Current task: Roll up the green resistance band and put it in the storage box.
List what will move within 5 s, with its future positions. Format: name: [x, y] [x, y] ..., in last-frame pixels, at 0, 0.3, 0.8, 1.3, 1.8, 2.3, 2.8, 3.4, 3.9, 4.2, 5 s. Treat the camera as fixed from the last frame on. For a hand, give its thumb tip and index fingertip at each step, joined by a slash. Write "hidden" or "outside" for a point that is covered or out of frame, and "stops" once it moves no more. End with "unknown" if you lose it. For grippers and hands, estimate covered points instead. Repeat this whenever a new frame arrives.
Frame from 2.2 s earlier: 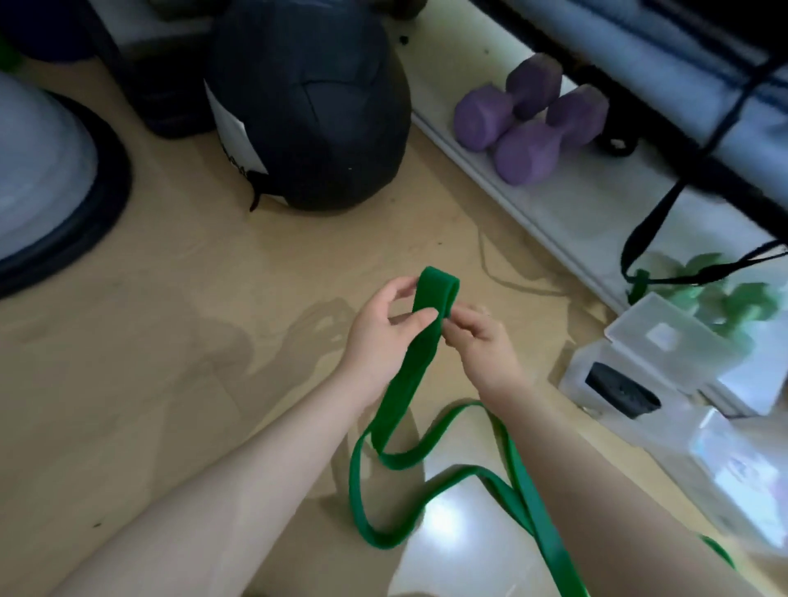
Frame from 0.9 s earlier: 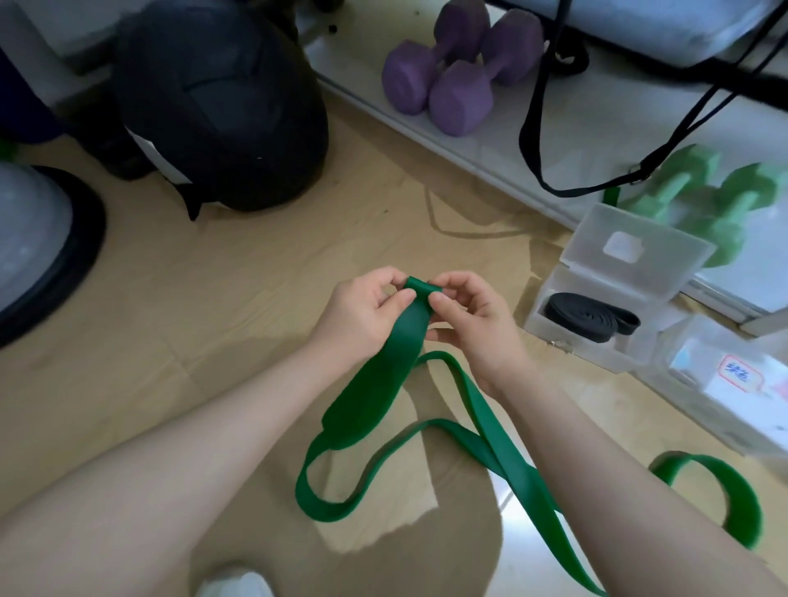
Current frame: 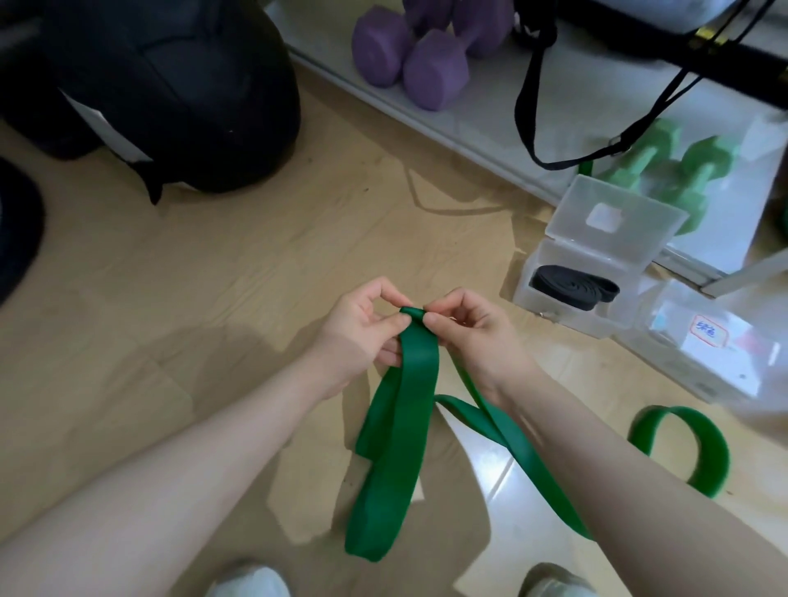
green resistance band: [417, 375] [420, 376] [421, 368] [411, 358] [409, 361] [418, 371] [419, 384] [406, 376] [413, 374] [412, 372] [433, 382]
left hand: [406, 318]/[407, 314] [421, 311]/[415, 312] [421, 305]/[421, 300] [417, 291]/[431, 281] [419, 298]/[415, 289] [423, 310]/[429, 295] [426, 321]/[423, 309] [415, 328]/[417, 286] [418, 304]/[421, 312] [416, 321]/[417, 296] [429, 357]/[432, 325]
right hand: [422, 318]/[428, 317] [427, 319]/[434, 316] [440, 304]/[438, 287] [432, 291]/[443, 286] [431, 304]/[451, 298] [436, 311]/[434, 300] [424, 331]/[434, 323] [421, 318]/[419, 321] [426, 324]/[434, 305] [423, 332]/[431, 292] [456, 341]/[421, 307]

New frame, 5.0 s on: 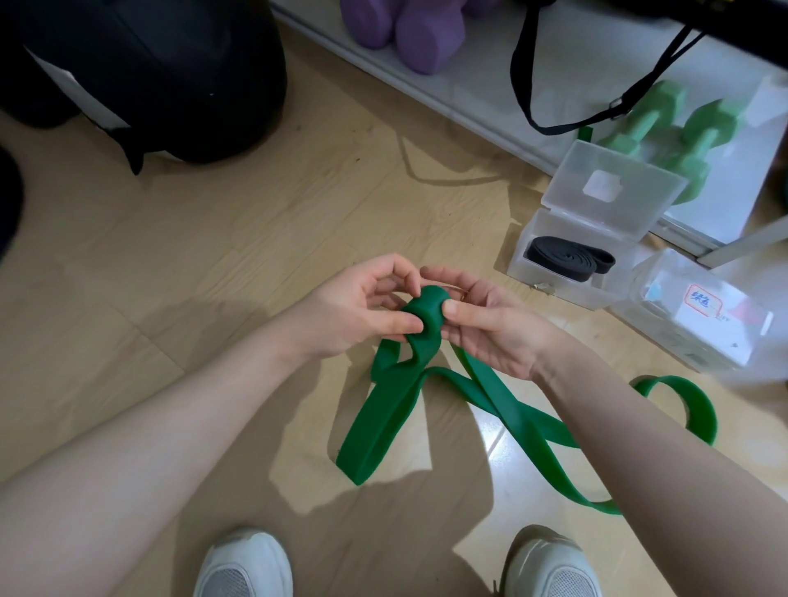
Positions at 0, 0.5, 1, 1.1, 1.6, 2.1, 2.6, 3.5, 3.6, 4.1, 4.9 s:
green resistance band: [422, 351] [418, 362] [402, 334] [400, 331] [407, 313] [419, 324] [422, 209] [426, 162] [437, 127] [434, 168] [418, 203]
left hand: [419, 326]/[421, 293] [408, 340]/[433, 280] [410, 269]/[413, 283] [413, 271]/[412, 275] [407, 259]/[413, 231] [421, 276]/[443, 244] [434, 148]/[447, 69] [420, 130]/[420, 103] [450, 148]/[430, 116] [449, 184]/[423, 144] [420, 118]/[431, 95]
right hand: [444, 308]/[411, 277] [431, 325]/[407, 325] [424, 301]/[431, 272] [420, 297]/[430, 266] [439, 259]/[421, 237] [442, 274]/[450, 263] [453, 146]/[431, 164] [460, 51]/[474, 76] [466, 45]/[467, 93] [457, 89]/[469, 115] [390, 170]/[445, 62]

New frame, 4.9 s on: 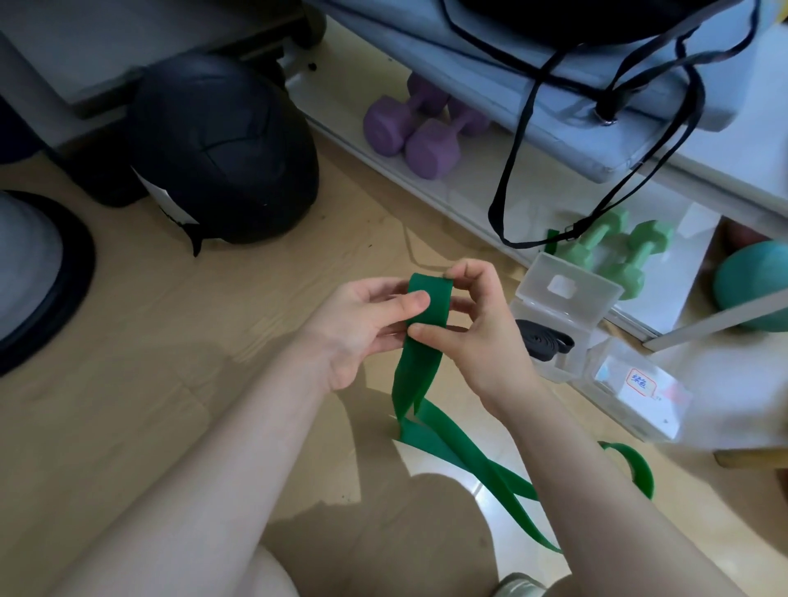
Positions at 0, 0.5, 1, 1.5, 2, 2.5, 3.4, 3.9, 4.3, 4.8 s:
green resistance band: [422, 347] [445, 342] [434, 323] [445, 335] [433, 347] [432, 346] [421, 334] [408, 331] [407, 334] [415, 306]
left hand: [426, 301]/[432, 286] [441, 320]/[446, 263] [422, 301]/[426, 278] [427, 309]/[441, 301] [427, 290]/[429, 296] [435, 312]/[435, 267] [423, 300]/[413, 301] [416, 312]/[399, 300] [411, 332]/[408, 304] [405, 288]/[405, 251]
right hand: [407, 328]/[440, 275] [457, 295]/[439, 276] [465, 286]/[459, 258] [458, 300]/[456, 262] [433, 332]/[435, 273] [456, 287]/[424, 296] [406, 351]/[394, 283] [396, 354]/[411, 299] [431, 331]/[433, 312] [442, 289]/[437, 278]

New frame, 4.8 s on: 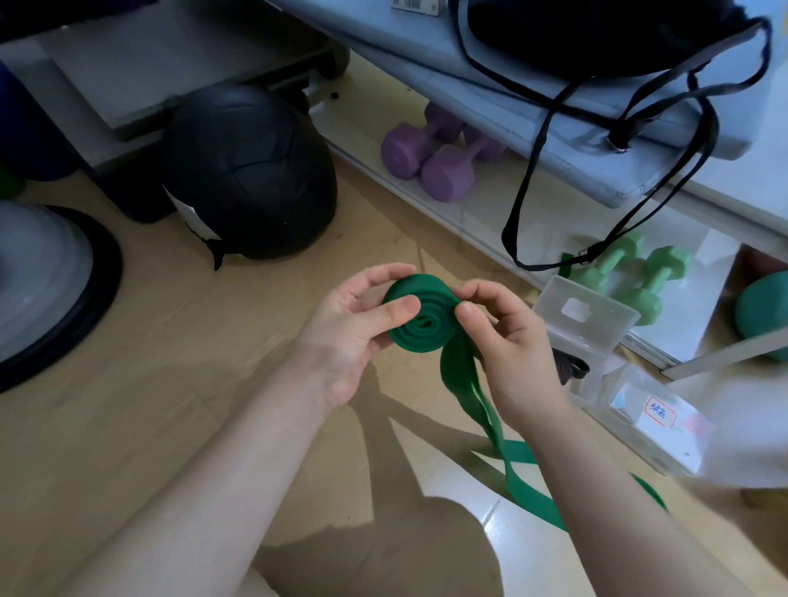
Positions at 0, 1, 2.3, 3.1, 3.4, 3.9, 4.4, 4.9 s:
green resistance band: [427, 322] [397, 369] [453, 389] [428, 342] [429, 336] [438, 333] [464, 389] [484, 386]
left hand: [418, 304]/[420, 269] [402, 348]/[405, 334] [442, 371]/[445, 346] [416, 325]/[434, 294] [416, 305]/[429, 287] [418, 308]/[422, 297] [472, 359]/[470, 348] [489, 365]/[492, 355]
right hand: [454, 307]/[450, 296] [396, 357]/[413, 316] [456, 370]/[441, 343] [470, 358]/[470, 326] [459, 337]/[459, 317] [458, 323]/[454, 302] [472, 360]/[456, 349] [508, 389]/[504, 361]

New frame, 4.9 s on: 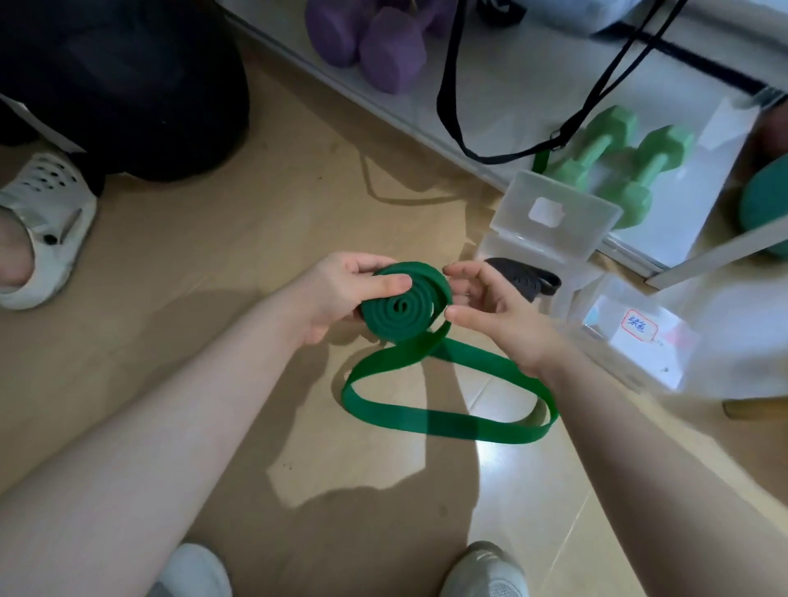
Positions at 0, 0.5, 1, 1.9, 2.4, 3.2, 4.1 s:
green resistance band: [409, 310] [299, 324] [284, 335] [260, 352] [349, 372] [290, 414] [369, 357]
left hand: [411, 283]/[418, 271] [260, 317]/[255, 310] [256, 328]/[246, 316] [224, 330]/[216, 325] [308, 367]/[308, 346] [292, 410]/[292, 388] [357, 337]/[365, 336]
right hand: [440, 312]/[437, 278] [371, 429]/[376, 386] [317, 363]/[359, 308] [362, 403]/[363, 365] [488, 376]/[489, 366] [307, 403]/[312, 387] [375, 354]/[379, 343]

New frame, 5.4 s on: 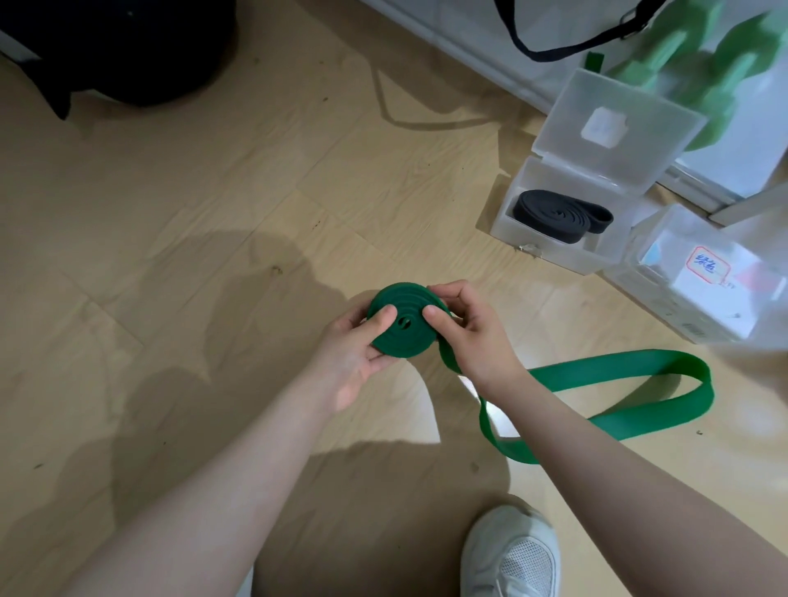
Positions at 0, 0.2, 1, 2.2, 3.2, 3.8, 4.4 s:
green resistance band: [408, 324] [418, 349] [297, 313] [298, 314] [254, 315] [290, 299] [313, 357]
left hand: [398, 308]/[402, 299] [417, 326]/[413, 313] [288, 297]/[292, 268] [236, 316]/[232, 313] [246, 311]/[250, 272] [267, 284]/[278, 277] [312, 333]/[314, 312]
right hand: [424, 309]/[424, 299] [423, 322]/[412, 310] [314, 281]/[309, 266] [447, 339]/[456, 271] [276, 316]/[276, 282] [300, 290]/[293, 248] [320, 333]/[331, 316]

